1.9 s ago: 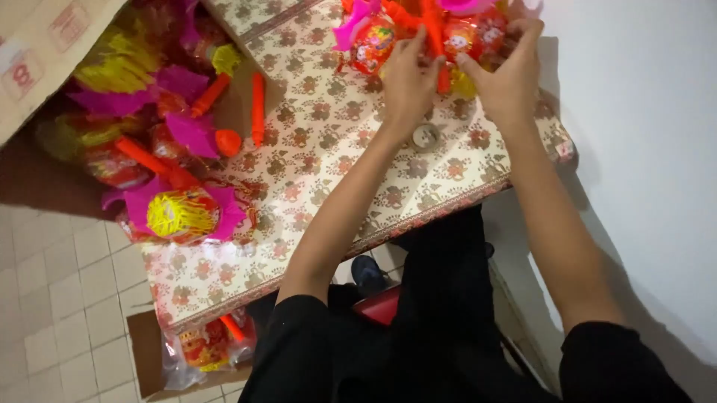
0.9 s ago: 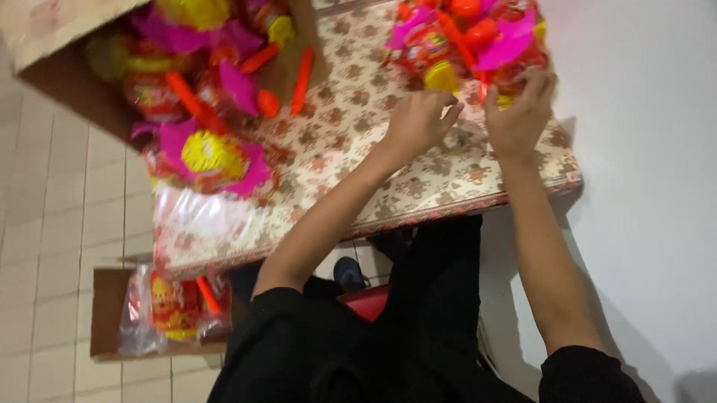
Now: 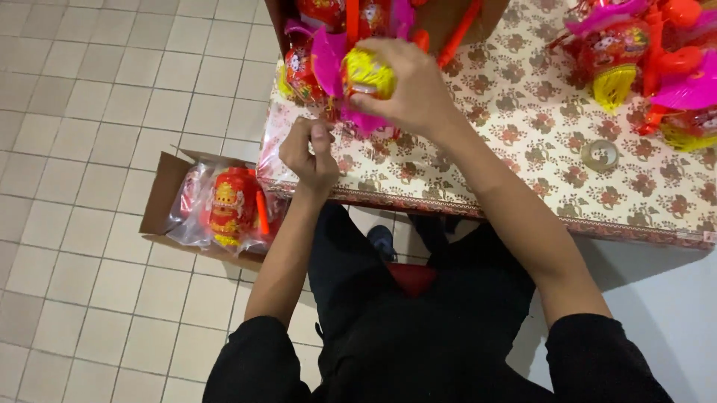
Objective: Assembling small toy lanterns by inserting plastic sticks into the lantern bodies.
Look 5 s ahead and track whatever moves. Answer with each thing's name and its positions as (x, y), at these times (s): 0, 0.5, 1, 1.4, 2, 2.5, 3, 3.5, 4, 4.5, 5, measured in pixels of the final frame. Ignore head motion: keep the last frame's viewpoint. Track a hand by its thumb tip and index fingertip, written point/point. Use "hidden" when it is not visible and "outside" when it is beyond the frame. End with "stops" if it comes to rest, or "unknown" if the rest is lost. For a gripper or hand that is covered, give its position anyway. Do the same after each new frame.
red toy lantern with pink roof and yellow tassel: (364, 76) (394, 75) (507, 63) (540, 30) (513, 35) (506, 18) outside stops
red toy lantern with pink roof and yellow tassel: (305, 72) (305, 72) (306, 91) (335, 109) stops
orange plastic handle tube: hidden hidden (373, 119) (451, 124) (464, 114) (455, 103) (446, 82) (452, 77) (451, 87) stops
left hand: (315, 128)/(330, 134) (338, 128)/(315, 84) (348, 126)/(327, 98) (439, 137)/(448, 107) (470, 107)/(467, 120) (457, 86)/(458, 113) (453, 87)/(461, 65) (449, 75)/(456, 61) (470, 94)/(453, 77) (466, 95)/(450, 74) (460, 95)/(447, 81)
right hand: (354, 104)/(357, 43) (406, 82)/(416, 38) (557, 49)/(586, 22) (550, 29)/outside (537, 27)/(539, 13) (529, 26)/(533, 10) (504, 48)/(503, 26) (470, 75)/(476, 69) (478, 78)/(484, 84) (469, 84)/(478, 82) (474, 85)/(474, 75)

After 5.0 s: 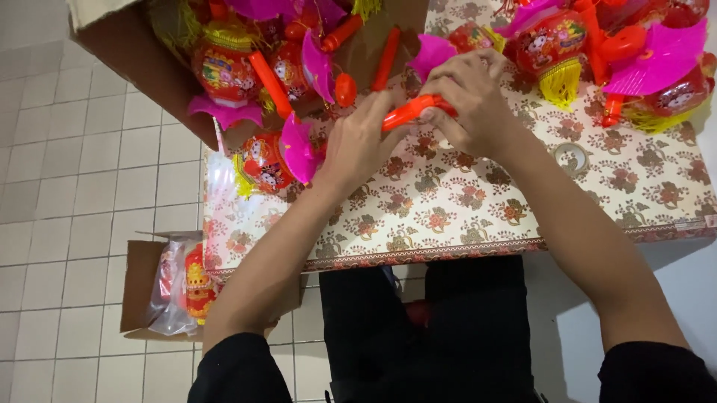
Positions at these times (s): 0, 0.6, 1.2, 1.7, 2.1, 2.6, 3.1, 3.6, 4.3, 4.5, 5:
red toy lantern with pink roof and yellow tassel: (464, 45) (464, 45) (464, 45) (462, 47) (449, 63) stops
orange plastic handle tube: (399, 115) (397, 109) (389, 110) (400, 124) (392, 117) (393, 115) (413, 110) (408, 104) (410, 108) (391, 108) (370, 102)
left hand: (412, 125)/(394, 112) (405, 115)/(395, 104) (405, 112)/(401, 99) (402, 115)/(406, 100) (392, 107)/(396, 90) (396, 105)/(399, 92) (399, 110)/(394, 85) (392, 107)/(386, 80) (404, 114)/(391, 74) (387, 107)/(393, 87) (387, 107)/(374, 88)
right hand: (428, 109)/(425, 97) (420, 104)/(419, 88) (420, 104)/(436, 89) (398, 153)/(410, 136) (389, 183)/(376, 175) (416, 126)/(422, 137) (406, 119)/(417, 90) (419, 110)/(419, 98) (417, 117)/(413, 94) (404, 135)/(417, 103) (390, 192)/(362, 183)

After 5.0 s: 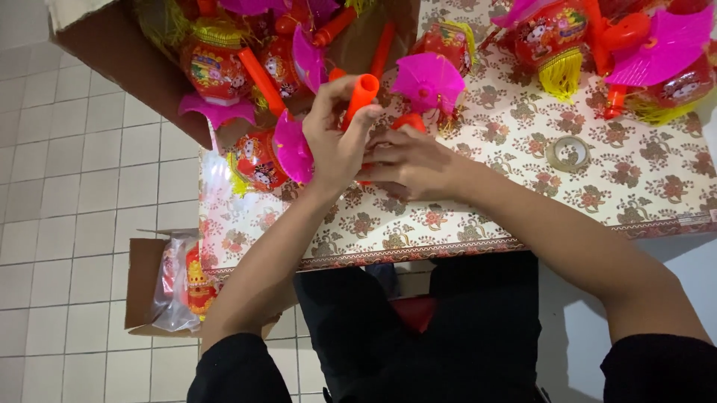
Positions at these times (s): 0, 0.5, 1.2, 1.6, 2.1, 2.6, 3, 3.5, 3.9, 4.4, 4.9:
orange plastic handle tube: (361, 98) (361, 92) (389, 108) (388, 112) (392, 109) (387, 111) (390, 108) stops
left hand: (378, 104)/(364, 84) (356, 100)/(374, 99) (402, 112)/(400, 93) (405, 119)/(396, 94) (394, 108)/(398, 88) (403, 116)/(398, 96) (405, 116)/(397, 96) (408, 120)/(390, 95) (405, 118)/(392, 96) (398, 112)/(389, 84) (399, 110)/(393, 92)
right hand: (386, 188)/(357, 180) (418, 105)/(410, 83) (419, 97)/(406, 89) (419, 107)/(405, 87) (415, 111)/(414, 94) (427, 107)/(411, 92) (414, 107)/(414, 92) (416, 101)/(414, 89) (420, 100)/(419, 91) (419, 97)/(419, 80) (417, 97)/(417, 86)

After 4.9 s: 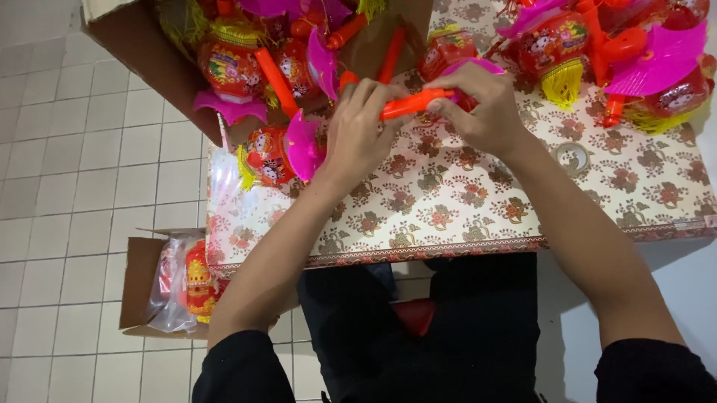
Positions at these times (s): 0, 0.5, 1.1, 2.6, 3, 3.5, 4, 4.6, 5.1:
red toy lantern with pink roof and yellow tassel: (453, 55) (453, 55) (453, 55) (421, 94) (405, 81) (394, 88) (395, 93) (380, 83) (377, 78)
orange plastic handle tube: (399, 107) (401, 112) (401, 117) (355, 77) (324, 75) (333, 81) (344, 82) (319, 69) (313, 68)
left hand: (408, 113)/(402, 95) (402, 119)/(397, 106) (414, 126)/(402, 109) (418, 128)/(366, 74) (382, 111)/(326, 60) (408, 116)/(306, 64) (411, 124)/(321, 65) (394, 92)/(311, 62) (388, 85)/(302, 59)
right hand: (427, 101)/(426, 90) (424, 100)/(431, 103) (425, 104)/(435, 103) (427, 111)/(426, 67) (432, 98)/(428, 57) (431, 92)/(456, 49) (434, 92)/(449, 99) (478, 53)/(481, 51) (494, 34)/(481, 32)

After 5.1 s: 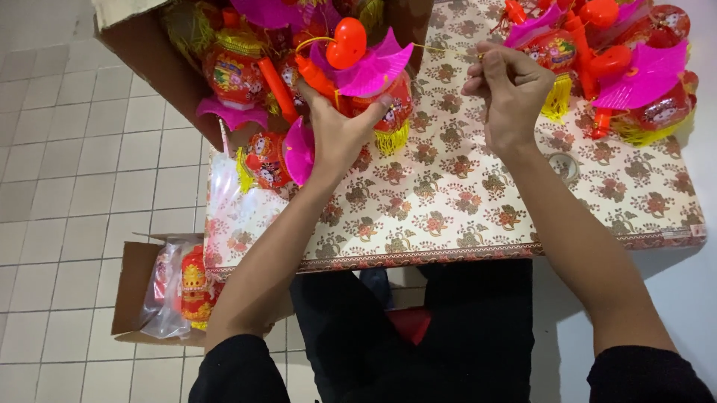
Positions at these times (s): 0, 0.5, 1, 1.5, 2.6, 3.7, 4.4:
red toy lantern with pink roof and yellow tassel: (378, 90) (373, 84) (374, 84) (381, 82) (369, 74) (381, 88) (363, 77)
orange plastic handle tube: (317, 78) (305, 81) (306, 81) (303, 83) (304, 89) (322, 94) (297, 86)
left hand: (388, 96)/(306, 70) (377, 94)/(285, 70) (378, 93)/(286, 69) (371, 113)/(296, 80) (371, 111)/(292, 88) (382, 116)/(318, 73) (359, 99)/(300, 66)
right hand: (490, 50)/(478, 48) (472, 54)/(458, 67) (458, 73)/(458, 67) (415, 122)/(398, 97) (394, 128)/(410, 140) (421, 139)/(426, 138) (397, 137)/(419, 151)

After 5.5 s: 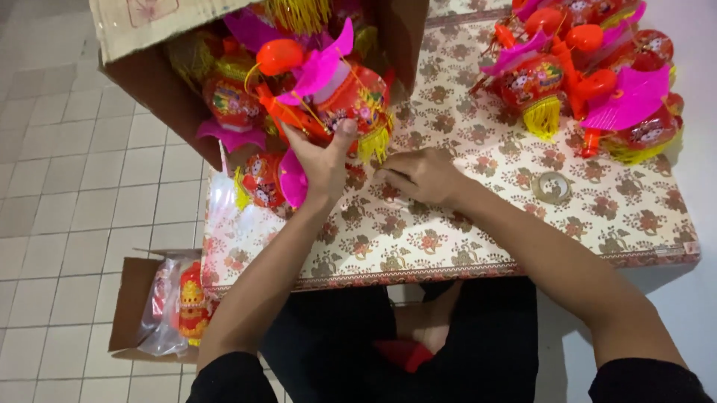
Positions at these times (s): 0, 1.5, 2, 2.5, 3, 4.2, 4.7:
red toy lantern with pink roof and yellow tassel: (350, 98) (357, 102) (361, 103) (369, 108) (352, 98) (397, 118) (411, 116)
orange plastic handle tube: (291, 116) (297, 110) (300, 111) (309, 113) (294, 113) (339, 113) (337, 116)
left hand: (352, 125)/(282, 101) (339, 124)/(309, 102) (346, 129)/(314, 102) (356, 136)/(321, 94) (347, 125)/(306, 94) (373, 128)/(357, 112) (361, 121)/(355, 110)
right hand: (383, 174)/(387, 178) (384, 173)/(399, 170) (392, 161)/(392, 175) (395, 164)/(391, 169) (383, 170)/(388, 185) (408, 137)/(409, 89) (435, 131)/(429, 93)

